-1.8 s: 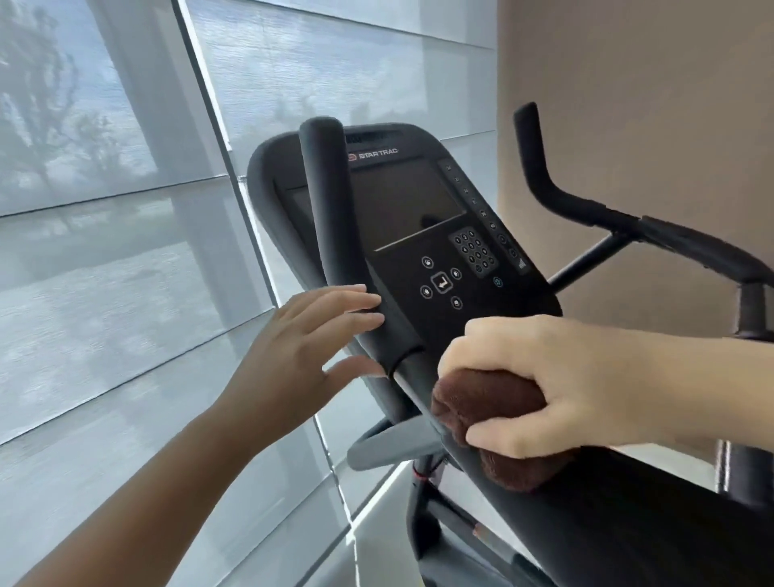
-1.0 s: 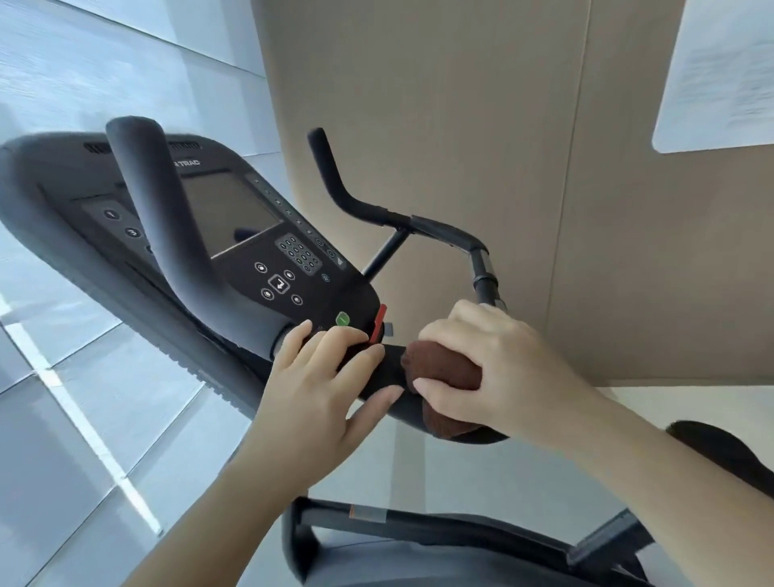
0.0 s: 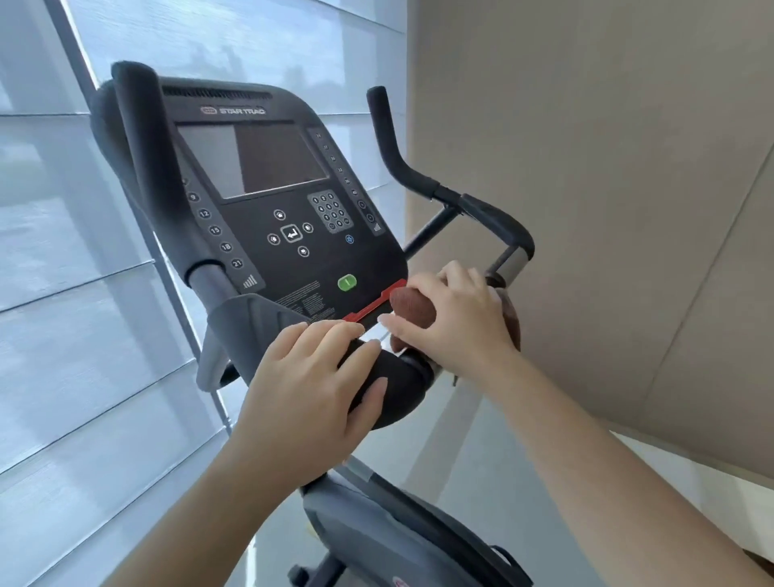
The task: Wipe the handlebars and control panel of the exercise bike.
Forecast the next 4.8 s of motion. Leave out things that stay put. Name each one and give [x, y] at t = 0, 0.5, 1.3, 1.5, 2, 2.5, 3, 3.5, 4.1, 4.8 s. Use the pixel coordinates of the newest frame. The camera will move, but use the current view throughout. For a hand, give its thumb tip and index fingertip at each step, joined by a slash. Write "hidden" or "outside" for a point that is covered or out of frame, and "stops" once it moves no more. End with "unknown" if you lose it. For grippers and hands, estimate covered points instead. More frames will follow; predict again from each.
brown cleaning cloth: [421, 309] [461, 288] [428, 300] [432, 326] [443, 358] [447, 348] [602, 586] hidden hidden outside
left hand: [373, 371]/[362, 354] [374, 371]/[369, 355] [376, 368]/[369, 351] [374, 368]/[370, 352] [373, 366]/[370, 349] [377, 369]/[368, 363] [477, 562]/[478, 499] unknown
right hand: [381, 313]/[409, 286] [436, 285]/[445, 269] [403, 294]/[414, 287] [408, 318]/[416, 297] [423, 347]/[443, 318] [425, 333]/[451, 311] [550, 563]/[599, 504] outside unknown

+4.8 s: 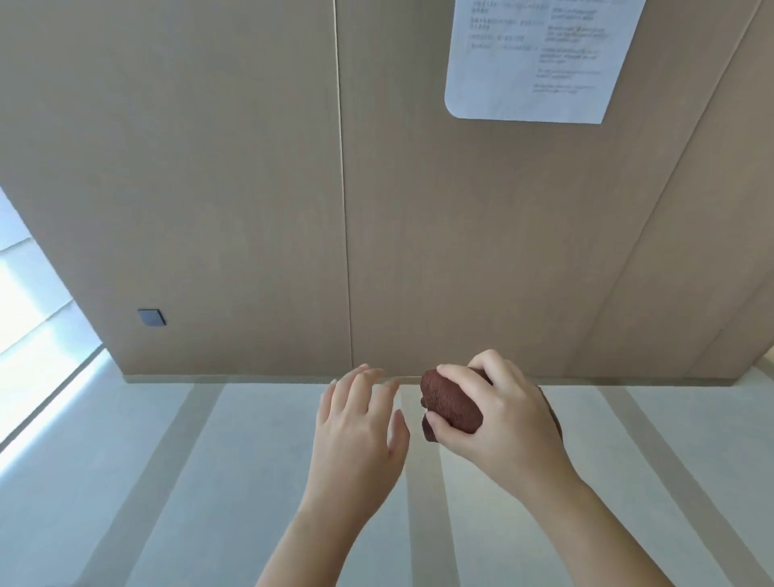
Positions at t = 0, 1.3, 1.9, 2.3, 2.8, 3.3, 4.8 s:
brown cleaning cloth: [452, 401] [93, 272] outside outside outside outside outside
left hand: [387, 420]/[388, 391] [47, 304]/[27, 285] outside outside outside outside outside
right hand: [429, 415]/[439, 380] [82, 284]/[63, 266] outside outside outside outside outside

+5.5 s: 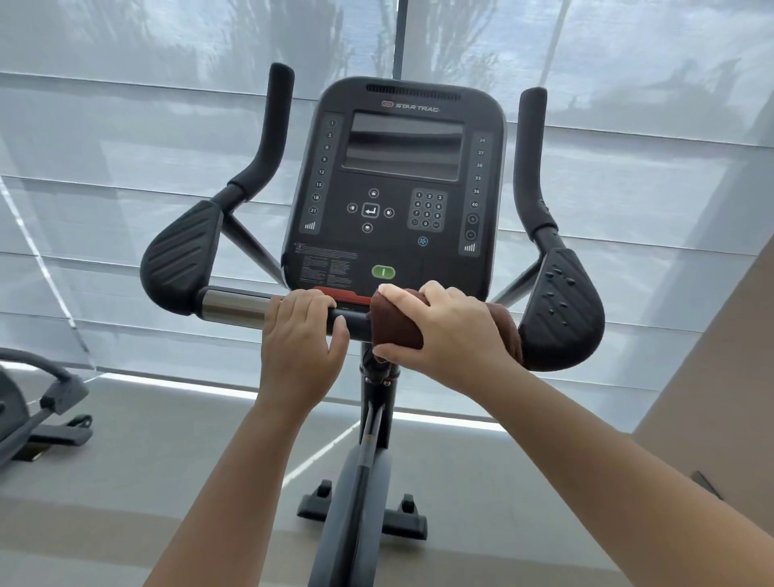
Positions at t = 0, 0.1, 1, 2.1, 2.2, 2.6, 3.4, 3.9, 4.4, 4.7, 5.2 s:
brown cleaning cloth: [404, 322] [436, 326] [423, 317] [563, 319] [560, 317] [572, 325] [562, 298] [566, 332] [584, 337] [566, 238] [560, 244]
left hand: [336, 317]/[327, 316] [334, 320]/[326, 317] [372, 341]/[368, 309] [505, 332]/[486, 304] [504, 332]/[486, 303] [503, 331]/[489, 302] [504, 331]/[489, 303] [503, 331]/[490, 304] [510, 327]/[488, 300] [550, 324]/[506, 292] [545, 333]/[504, 304]
right hand: [377, 345]/[382, 281] [410, 348]/[411, 284] [398, 337]/[394, 286] [537, 327]/[527, 294] [536, 329]/[528, 297] [547, 337]/[536, 311] [535, 299]/[539, 277] [533, 327]/[533, 304] [553, 329]/[552, 310] [547, 239]/[552, 222] [538, 249]/[538, 229]

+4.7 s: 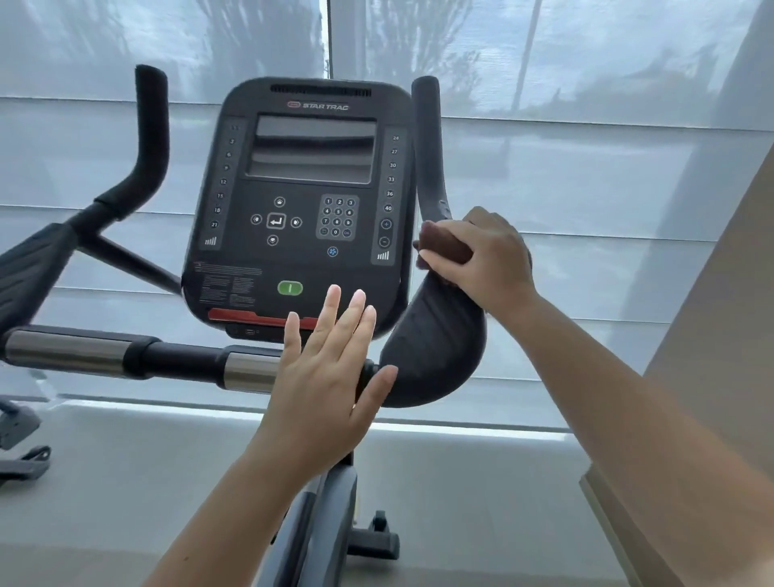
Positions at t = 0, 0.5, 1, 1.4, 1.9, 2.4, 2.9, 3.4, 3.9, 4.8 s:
brown cleaning cloth: [447, 244] [437, 252] [410, 287] [416, 267] [421, 266] [467, 288] [481, 259] [471, 243] [475, 248] [493, 338]
left hand: [393, 354]/[371, 312] [395, 363]/[373, 326] [353, 395]/[341, 355] [346, 393]/[340, 359] [345, 400]/[335, 358] [374, 403]/[350, 357] [425, 409]/[410, 345] [437, 395]/[401, 354] [436, 394]/[407, 351] [381, 400]/[394, 342]
right hand: [424, 247]/[433, 226] [409, 260]/[414, 236] [375, 293]/[386, 266] [388, 271]/[403, 245] [393, 268]/[408, 245] [435, 285]/[454, 261] [461, 253]/[469, 240] [454, 239]/[460, 219] [461, 239]/[468, 223] [475, 316]/[502, 306]

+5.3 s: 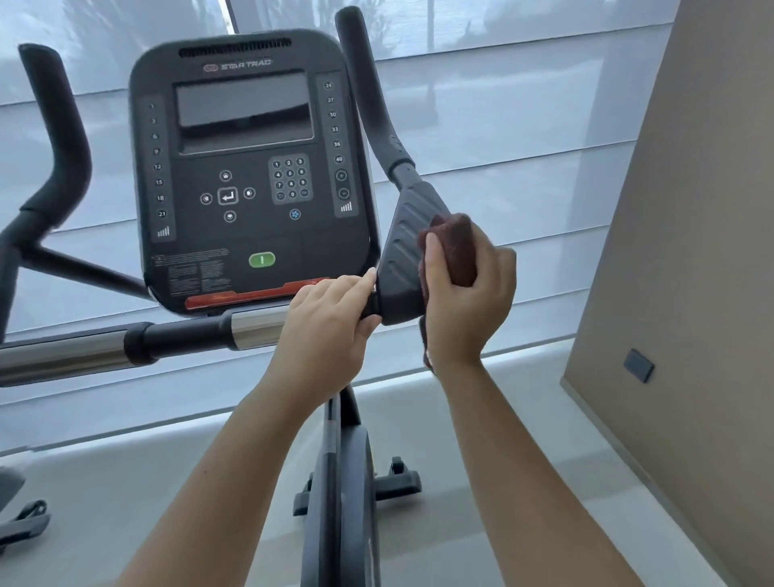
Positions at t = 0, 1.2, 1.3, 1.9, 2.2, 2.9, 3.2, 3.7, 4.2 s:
brown cleaning cloth: [452, 254] [433, 176] [421, 163] [385, 121] [401, 155] [372, 119] [406, 152] [406, 149] [386, 119]
left hand: [365, 319]/[367, 273] [452, 265]/[417, 260] [452, 255]/[418, 260] [453, 213]/[423, 204] [453, 207]/[423, 201] [454, 205]/[423, 200] stops
right hand: [427, 234]/[456, 223] [413, 182]/[410, 160] [402, 166]/[402, 149] [371, 124]/[367, 106] [384, 167]/[372, 146] [364, 118]/[357, 99] [398, 162]/[383, 138] [399, 150]/[389, 131] [379, 120]/[372, 94]

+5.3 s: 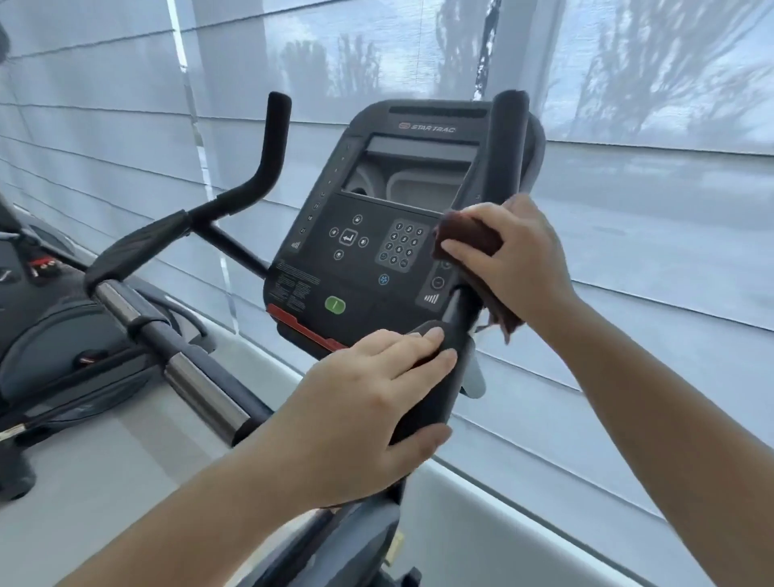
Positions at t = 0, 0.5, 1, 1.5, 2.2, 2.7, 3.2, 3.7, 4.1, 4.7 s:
brown cleaning cloth: [472, 242] [446, 258] [430, 280] [429, 289] [467, 217] [489, 155] [538, 157] [515, 225] [500, 213] [508, 233]
left hand: [446, 423]/[442, 356] [394, 424]/[435, 375] [390, 431]/[435, 394] [381, 431]/[427, 394] [450, 363]/[463, 332] [452, 363]/[464, 338] [474, 342]/[498, 274] [474, 341]/[447, 310] [481, 339]/[449, 307] [468, 352]/[463, 300]
right hand: [447, 238]/[457, 215] [423, 259]/[428, 234] [407, 291]/[413, 270] [407, 299]/[401, 272] [448, 220]/[456, 193] [471, 171]/[479, 145] [509, 158]/[526, 120] [494, 229]/[503, 198] [483, 218]/[497, 193] [489, 233]/[504, 212]

